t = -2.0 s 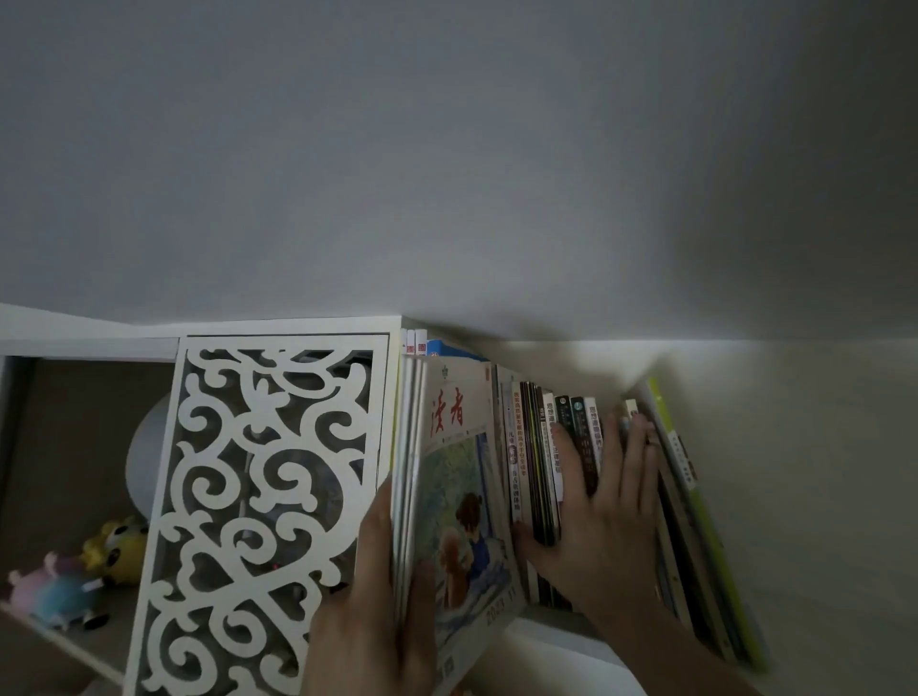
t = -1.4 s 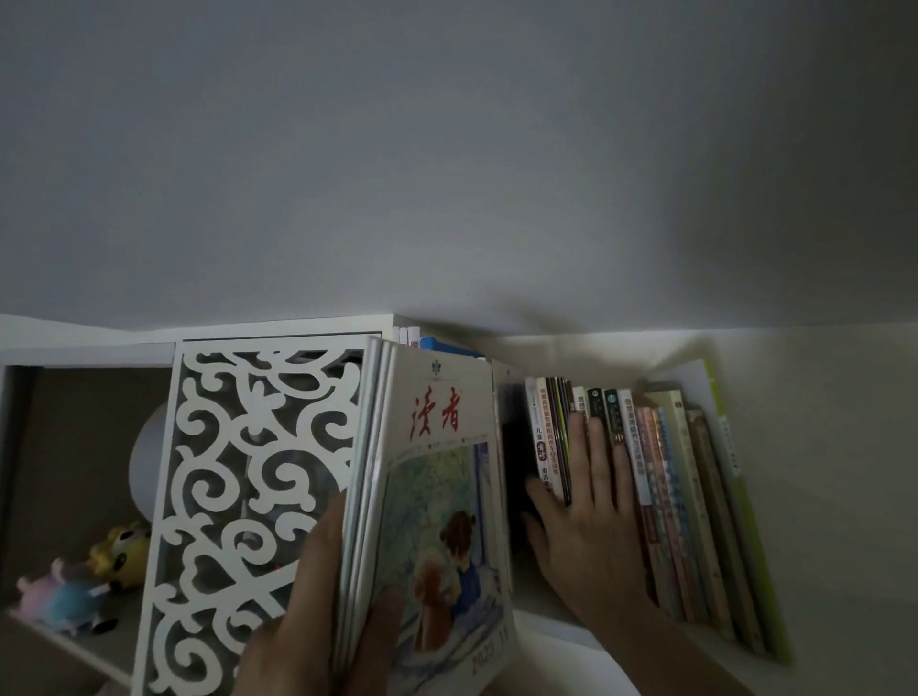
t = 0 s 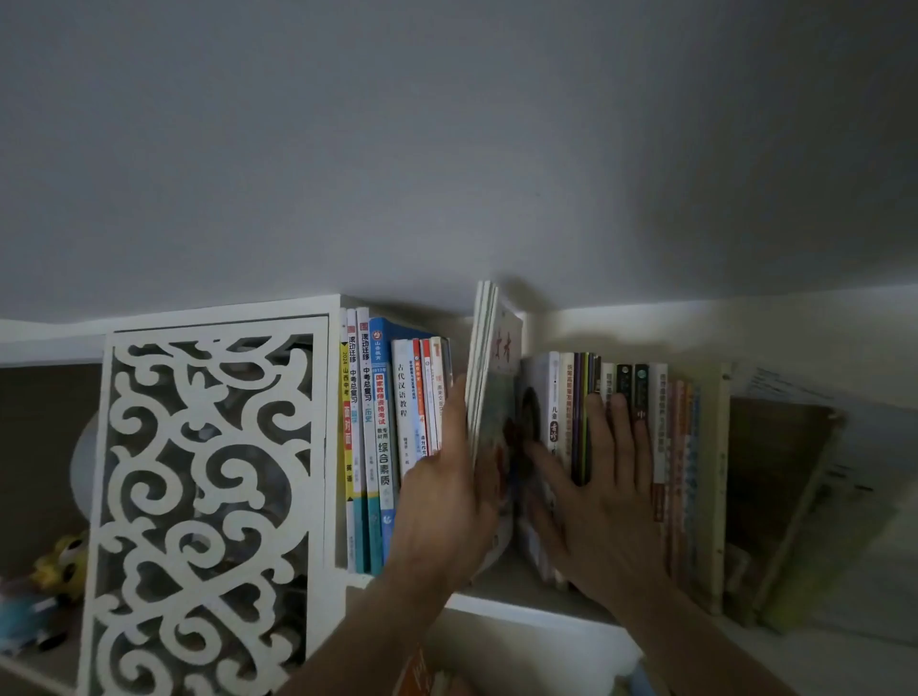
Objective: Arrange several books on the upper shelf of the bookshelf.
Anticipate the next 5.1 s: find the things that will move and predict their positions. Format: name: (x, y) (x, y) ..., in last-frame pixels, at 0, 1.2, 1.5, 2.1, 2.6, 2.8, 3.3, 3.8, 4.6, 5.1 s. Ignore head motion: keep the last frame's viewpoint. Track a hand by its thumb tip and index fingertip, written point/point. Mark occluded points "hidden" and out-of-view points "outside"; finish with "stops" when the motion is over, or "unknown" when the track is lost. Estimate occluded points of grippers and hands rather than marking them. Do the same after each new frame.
bunch of Reader magazines: (491, 423) (457, 419) (456, 418) (471, 457) stops
book with lime-green spine: (825, 552) (825, 552) (825, 552) outside outside (814, 430) (713, 451) (688, 472) (700, 469) (694, 459)
cream textbook with gold lettering: (716, 488) (716, 488) (716, 488) (716, 488) (716, 488) (716, 488) (716, 488) (716, 488) (716, 488) (624, 446)
bunch of thin brownish books: (779, 502) (779, 502) (779, 502) outside (879, 542) (733, 407) (663, 433) (653, 469) (656, 477) (653, 452)
row of assorted paperbacks: (620, 459) (569, 456) (557, 461) (547, 469) stops
left hand: (506, 441)/(462, 370) (489, 469)/(462, 412) (499, 508)/(462, 443) outside/(896, 572) (905, 611)/(842, 486) (743, 458)/(709, 409) (707, 475)/(645, 413) (660, 481)/(634, 431) (656, 508)/(635, 459) (648, 518)/(616, 457)
right hand: (535, 483)/(541, 435) (504, 474)/(514, 413) (528, 500)/(528, 434) outside outside (844, 410)/(842, 422) (699, 576)/(655, 486) (670, 544)/(655, 486) (665, 538)/(676, 544) (664, 542)/(691, 548)

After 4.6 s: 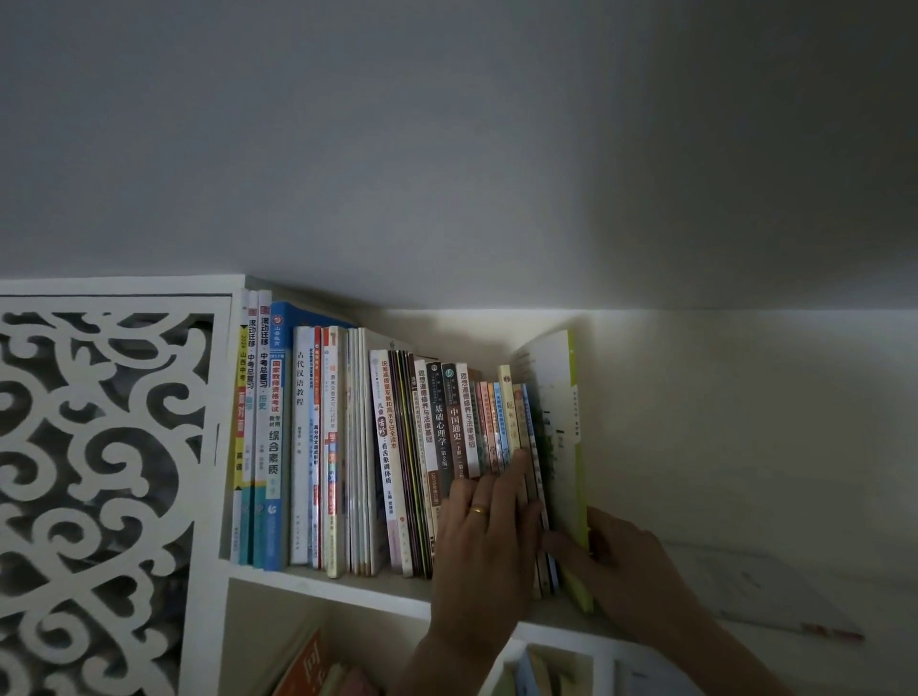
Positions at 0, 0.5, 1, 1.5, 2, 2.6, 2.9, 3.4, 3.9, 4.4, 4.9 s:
book with lime-green spine: (567, 466) (561, 457) (554, 439) (538, 426) (593, 406) (552, 414) (532, 417) (562, 423) (492, 492) (265, 523) (293, 514)
cream textbook with gold lettering: (509, 423) (500, 443) (495, 447) (398, 545) (492, 500) (477, 426) (462, 404) (452, 419) stops
bunch of thin brownish books: (536, 474) (536, 450) (532, 454) (522, 457) (580, 446) (542, 449) (522, 450) (535, 453) (535, 453) (535, 453) (553, 555)
row of assorted paperbacks: (438, 459) (438, 459) (438, 459) (438, 459) (438, 459) (438, 459) (438, 459) (438, 459) (438, 459) (443, 462) (472, 459)
left hand: (534, 503)/(521, 456) (528, 512)/(504, 453) (535, 509)/(480, 439) (392, 565)/(366, 452) (459, 494)/(446, 394) (508, 475)/(452, 415) (497, 466)/(454, 407) (586, 497)/(535, 442) (472, 550)/(429, 445) (256, 585)/(247, 487) (267, 567)/(269, 465)
right hand: (541, 531)/(553, 537) (540, 535)/(563, 541) (525, 509)/(550, 480) (487, 495)/(550, 441) (528, 494)/(617, 425) (509, 497)/(569, 422) (495, 486)/(540, 438) (555, 517)/(552, 475) (569, 526)/(581, 480) (384, 479)/(516, 406) (412, 488)/(538, 406)

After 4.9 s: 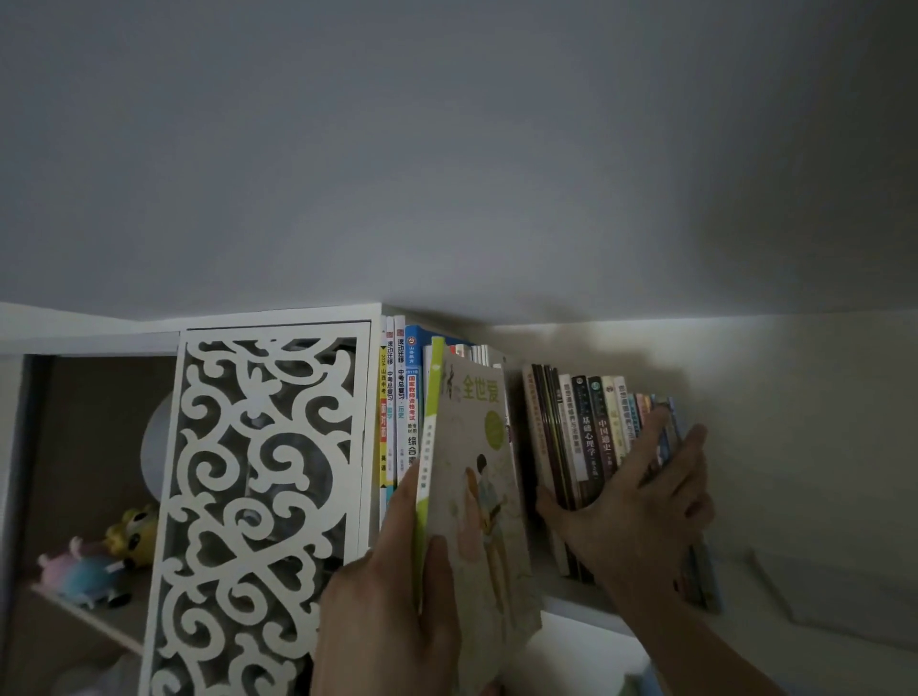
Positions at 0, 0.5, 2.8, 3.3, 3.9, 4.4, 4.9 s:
book with lime-green spine: (476, 502) (521, 438) (436, 482) (494, 466) (500, 429) (524, 418) (494, 412)
bunch of thin brownish books: (696, 560) (712, 545) (699, 548) (726, 547) (735, 549) (731, 555) (695, 451)
row of assorted paperbacks: (591, 466) (624, 466) (580, 455) (625, 454) (628, 456) (622, 452) (596, 470)
left hand: (452, 546)/(439, 464) (501, 419)/(500, 389) (423, 514)/(428, 446) (476, 460)/(466, 411) (509, 452)/(495, 412) (559, 489)/(525, 428) (545, 485)/(495, 422)
right hand: (538, 491)/(660, 416) (564, 483)/(695, 414) (526, 510)/(639, 424) (563, 462)/(704, 424) (567, 465)/(702, 424) (563, 465)/(694, 422) (560, 493)/(673, 418)

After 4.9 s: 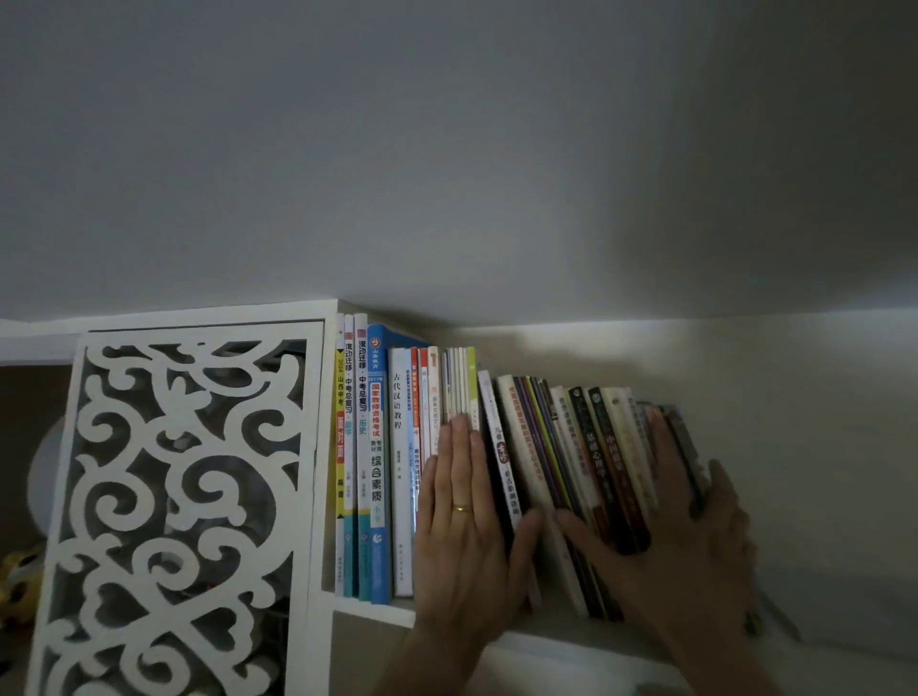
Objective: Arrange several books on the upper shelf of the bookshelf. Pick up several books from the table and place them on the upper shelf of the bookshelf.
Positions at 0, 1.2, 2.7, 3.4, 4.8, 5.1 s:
book with lime-green spine: (475, 423) (493, 471) (493, 471) hidden hidden hidden
bunch of thin brownish books: (688, 459) (644, 491) (644, 491) hidden hidden hidden
thin white book with red lettering: hidden (879, 561) (720, 524) hidden hidden hidden
row of assorted paperbacks: (595, 488) (575, 492) (575, 492) (575, 492) hidden hidden
left hand: (534, 507)/(475, 435) (840, 609)/(783, 570) outside/(774, 672) outside outside outside
right hand: (553, 516)/(673, 425) outside outside/(863, 683) outside outside outside

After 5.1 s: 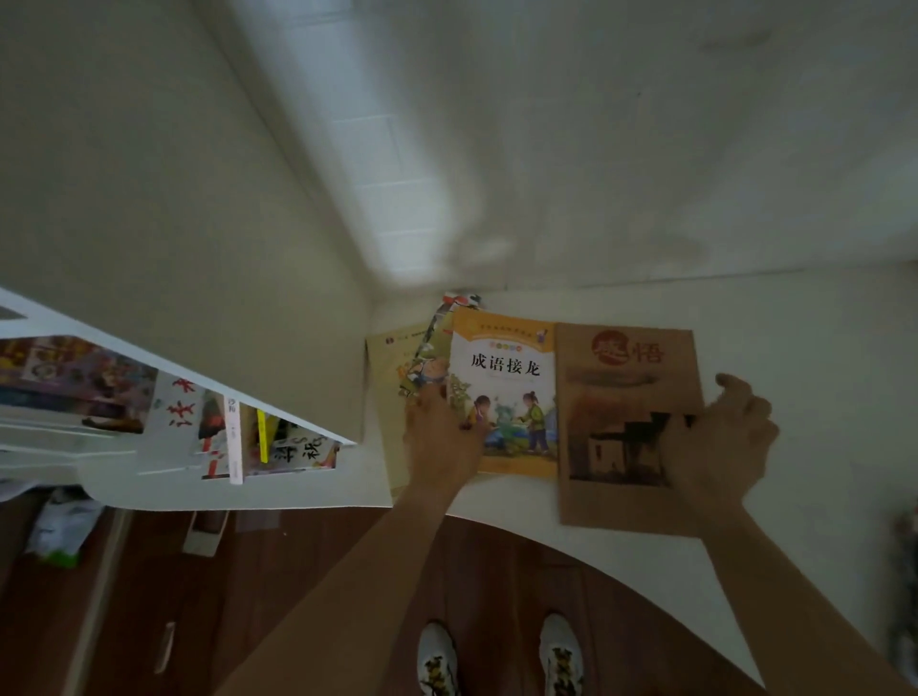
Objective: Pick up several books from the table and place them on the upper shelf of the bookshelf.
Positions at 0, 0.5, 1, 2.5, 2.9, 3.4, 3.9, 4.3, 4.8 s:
brown magazine: (631, 428) (651, 430) (651, 430) (651, 430) (651, 430) (651, 430) (651, 430) (651, 430) (635, 428)
orange and white idiom book: (505, 393) (528, 390) (543, 393) (571, 408) (571, 408) (550, 406) (465, 407) (623, 411) (645, 442)
bunch of green picture books: (438, 344) (449, 348) (449, 363) outside outside outside outside outside outside
cream textbook with gold lettering: (393, 409) (393, 409) (393, 409) (393, 409) (393, 409) (431, 400) (411, 404) (695, 376) (694, 431)
left hand: (482, 413)/(450, 382) (442, 372)/(427, 363) (426, 386)/(424, 376) outside (809, 515)/(770, 469) (442, 447)/(380, 437) (449, 422)/(425, 391) (608, 434)/(576, 408) (644, 452)/(597, 441)
right hand: (679, 414)/(712, 385) (579, 396)/(578, 388) (574, 405)/(592, 407) outside outside (544, 431)/(617, 406) (477, 416)/(519, 388) (659, 397)/(700, 383) (675, 450)/(709, 436)

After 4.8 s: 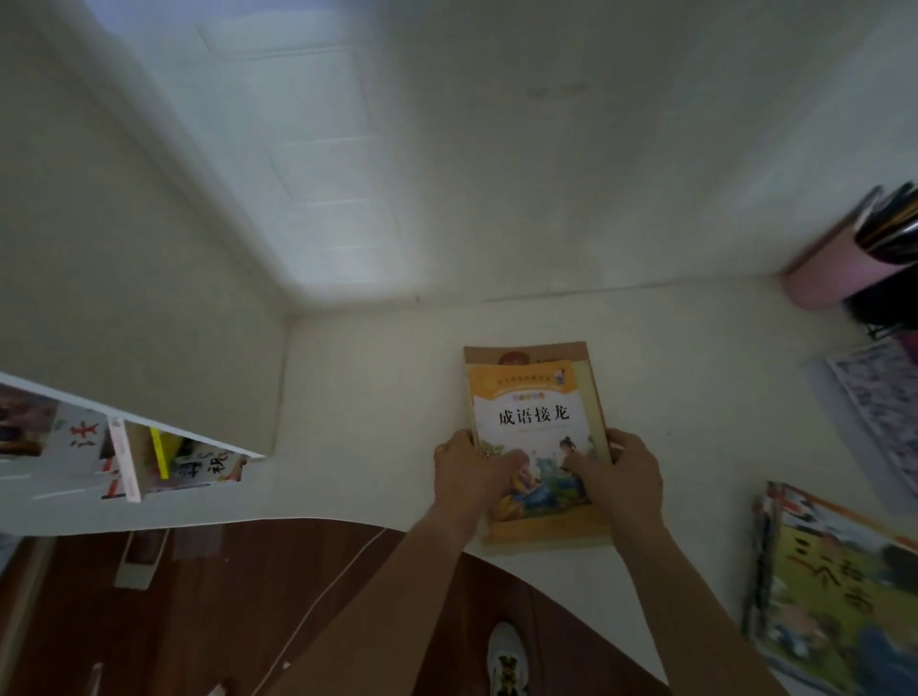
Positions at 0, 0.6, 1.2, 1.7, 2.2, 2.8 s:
brown magazine: (534, 431) (572, 418) (510, 117) hidden hidden hidden
orange and white idiom book: (534, 442) (554, 473) (466, 461) hidden hidden hidden
cream textbook with gold lettering: (585, 431) (573, 440) (558, 208) hidden hidden hidden
left hand: (529, 451)/(494, 443) (514, 480)/(506, 440) (375, 528)/(334, 375) unknown
right hand: (563, 448)/(596, 435) (582, 479)/(601, 431) (587, 547)/(655, 359) unknown

